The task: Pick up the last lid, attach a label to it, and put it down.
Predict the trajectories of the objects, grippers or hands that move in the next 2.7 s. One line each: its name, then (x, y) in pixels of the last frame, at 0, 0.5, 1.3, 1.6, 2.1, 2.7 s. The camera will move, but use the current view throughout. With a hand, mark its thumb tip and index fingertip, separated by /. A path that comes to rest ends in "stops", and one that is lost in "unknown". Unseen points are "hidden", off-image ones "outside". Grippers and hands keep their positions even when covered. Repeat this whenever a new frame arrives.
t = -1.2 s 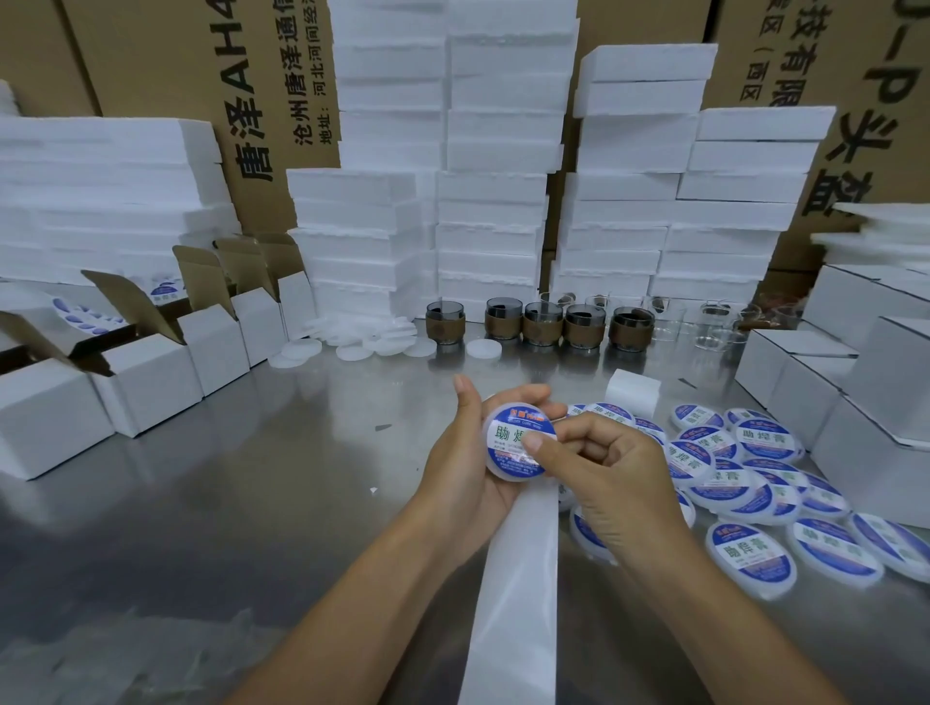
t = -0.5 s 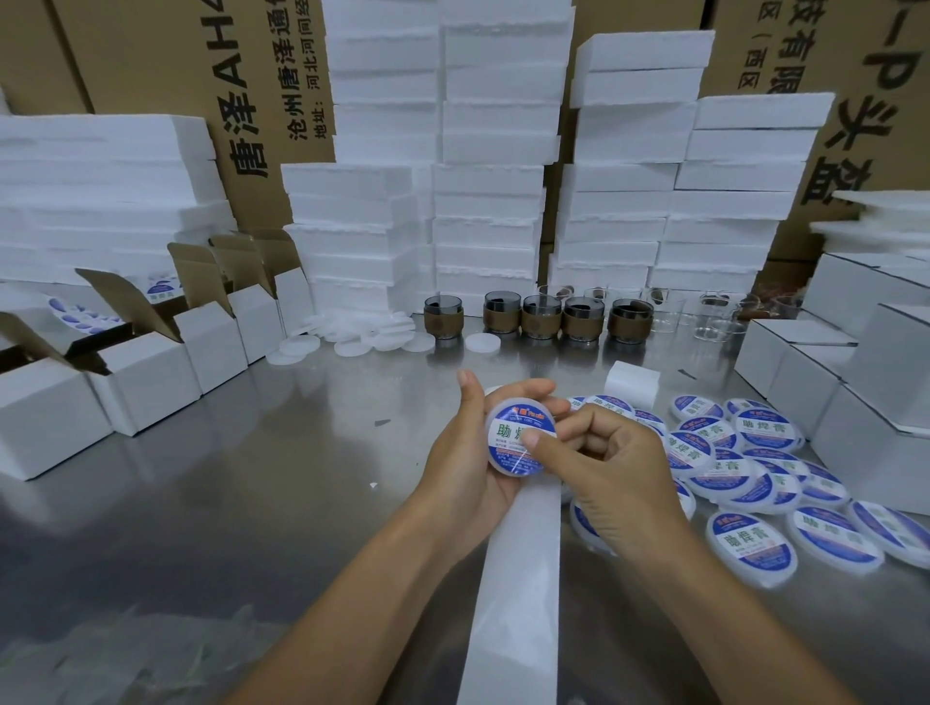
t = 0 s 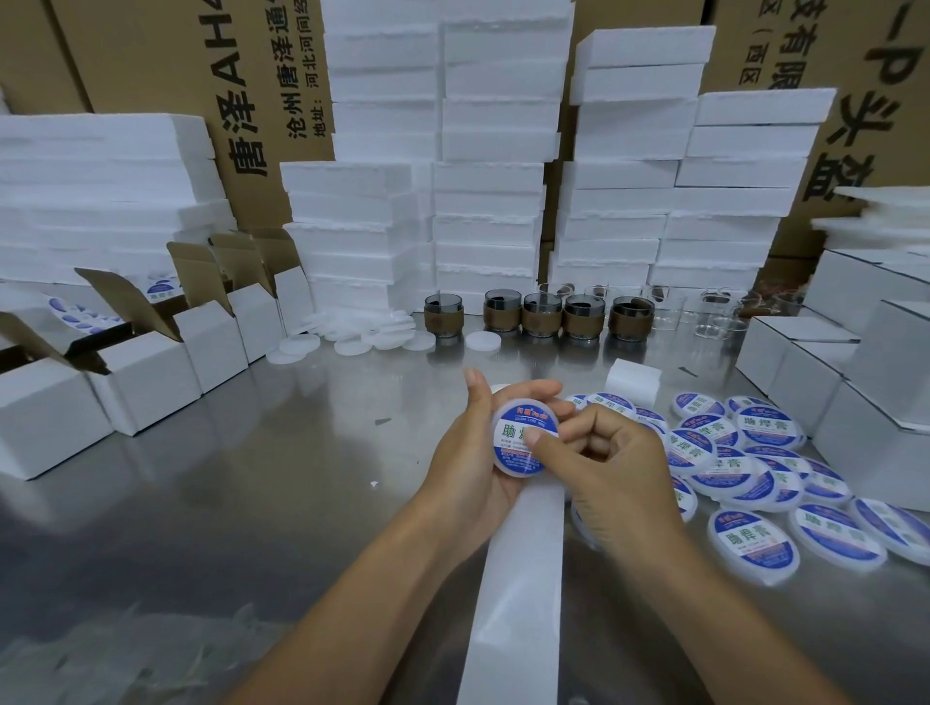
round white lid with blue label: (525, 436) (525, 433) (512, 428) (523, 418) (551, 393) (538, 408)
left hand: (481, 371)/(563, 395) (533, 398)/(557, 390) (530, 386)/(554, 375) (548, 399)/(553, 392) (561, 418)/(549, 391) (526, 389)/(541, 394)
right hand: (519, 432)/(539, 441) (533, 424)/(551, 439) (539, 416)/(529, 441) (554, 405)/(548, 435) (572, 399)/(561, 421) (542, 421)/(552, 386)

